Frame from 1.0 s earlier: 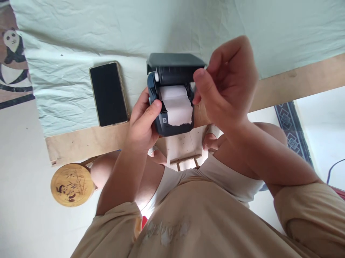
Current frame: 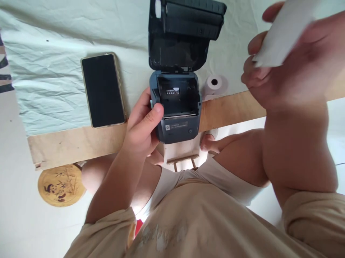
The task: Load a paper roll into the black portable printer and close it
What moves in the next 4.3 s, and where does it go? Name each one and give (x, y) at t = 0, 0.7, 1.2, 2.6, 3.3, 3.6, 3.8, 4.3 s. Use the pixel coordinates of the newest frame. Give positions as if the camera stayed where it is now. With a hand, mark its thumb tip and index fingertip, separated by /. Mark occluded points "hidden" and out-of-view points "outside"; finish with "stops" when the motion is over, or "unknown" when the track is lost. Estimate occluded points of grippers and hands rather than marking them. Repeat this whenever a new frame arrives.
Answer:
thin paper roll with wide black core: (284, 32) (250, 59) stops
thicker paper roll with narrow core: (215, 85) (215, 85) (211, 84) (211, 78) (183, 96) (175, 95) (177, 95) (184, 101)
right hand: (240, 51)/(243, 35) (251, 73)/(260, 32) (203, 92)/(201, 70) (204, 93)/(209, 69) (189, 100)/(192, 100) (184, 101)/(185, 103) (188, 97)/(183, 97) (209, 90)/(204, 95)

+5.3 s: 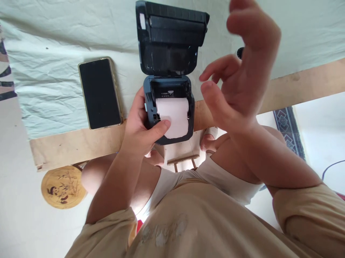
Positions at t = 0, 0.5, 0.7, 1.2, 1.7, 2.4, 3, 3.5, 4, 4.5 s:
black portable printer: (169, 102) (171, 104) (170, 108) (170, 110) (170, 109) (170, 110) (167, 107) (170, 101) (174, 104) (171, 102)
thicker paper roll with narrow core: (172, 110) (174, 116) (176, 127) (177, 130) (176, 130) (175, 131) (171, 129) (174, 100) (175, 105) (185, 98)
left hand: (172, 123)/(159, 88) (171, 122)/(159, 88) (172, 123)/(159, 88) (170, 125)/(161, 90) (167, 117)/(161, 89) (140, 98)/(160, 88) (140, 98)/(153, 81) (150, 102)/(160, 81) (157, 106)/(167, 89) (150, 102)/(158, 83)
right hand: (207, 89)/(218, 38) (197, 105)/(190, 85) (195, 117)/(180, 88) (182, 116)/(174, 76) (180, 117)/(175, 75) unknown

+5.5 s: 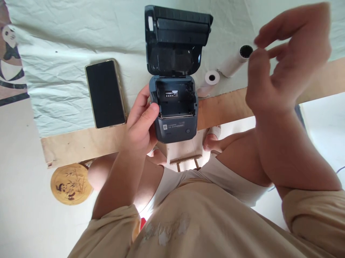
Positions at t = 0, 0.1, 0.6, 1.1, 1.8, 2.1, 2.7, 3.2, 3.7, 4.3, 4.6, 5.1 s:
black portable printer: (174, 101) (174, 101) (174, 101) (175, 100) (172, 104) (174, 104) (173, 107) (171, 109) (173, 110) stops
thin paper roll with wide black core: (236, 62) (236, 62) hidden hidden (170, 108) (176, 111) (179, 122) (178, 131) (179, 130) (180, 129) (178, 131) (176, 132)
left hand: (156, 102)/(162, 85) (155, 102)/(162, 85) (156, 102)/(162, 85) (155, 102)/(162, 86) (169, 118)/(162, 88) (174, 121)/(163, 87) (178, 125)/(164, 93) (166, 116)/(163, 94) (169, 116)/(168, 92) (147, 96)/(162, 91) (143, 96)/(160, 89) (145, 95)/(163, 94)

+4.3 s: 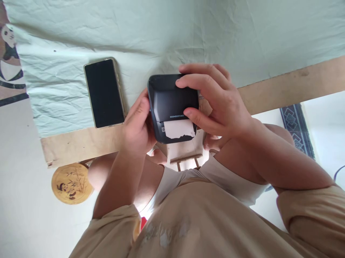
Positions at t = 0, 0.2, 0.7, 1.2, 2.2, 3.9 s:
black portable printer: (173, 108) (172, 108) (174, 109) (173, 101) (177, 103) (175, 101)
thin paper roll with wide black core: (179, 128) (177, 130) (175, 131) (176, 104) (278, 32) hidden
thicker paper roll with narrow core: (210, 79) (210, 79) (210, 79) (210, 79) (210, 79) (244, 65)
left hand: (145, 95)/(161, 89) (142, 94)/(159, 87) (144, 94)/(162, 92) (152, 99)/(167, 80) (157, 102)/(170, 92) (154, 98)/(167, 86)
right hand: (188, 109)/(178, 85) (183, 118)/(175, 85) (181, 125)/(177, 83) unknown

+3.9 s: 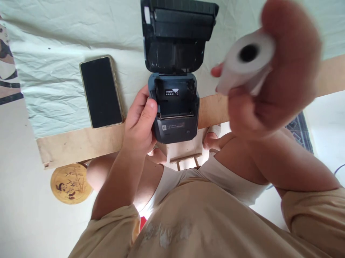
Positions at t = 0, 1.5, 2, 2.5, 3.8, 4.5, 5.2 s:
black portable printer: (174, 100) (176, 104) (173, 109) (173, 111) (170, 109) (169, 102) (177, 106)
thicker paper roll with narrow core: (245, 62) (178, 109) (179, 129) (175, 131) (168, 132) (171, 101) (179, 110)
left hand: (151, 97)/(165, 85) (173, 123)/(164, 88) (169, 123)/(164, 91) (162, 109)/(165, 88) (136, 93)/(154, 99) (140, 95)/(163, 85) (154, 103)/(172, 96)

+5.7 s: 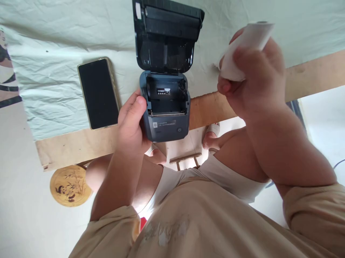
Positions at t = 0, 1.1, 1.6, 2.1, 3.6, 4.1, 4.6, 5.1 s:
black portable printer: (165, 99) (167, 100) (166, 101) (167, 100) (167, 102) (166, 106) (166, 109) (165, 109)
thin paper roll with wide black core: hidden (237, 53) (254, 39) hidden (169, 108) (174, 125) (170, 132) (169, 130)
thicker paper roll with narrow core: (245, 50) (207, 75) stops
left hand: (140, 93)/(157, 85) (143, 95)/(158, 92) (143, 96)/(158, 98) (143, 95)/(159, 92) (165, 120)/(158, 94) (162, 117)/(157, 93) (156, 115)/(159, 95) (156, 111)/(159, 94)
right hand: (228, 54)/(229, 56) (230, 73)/(233, 33) (251, 49)/(260, 13) unknown

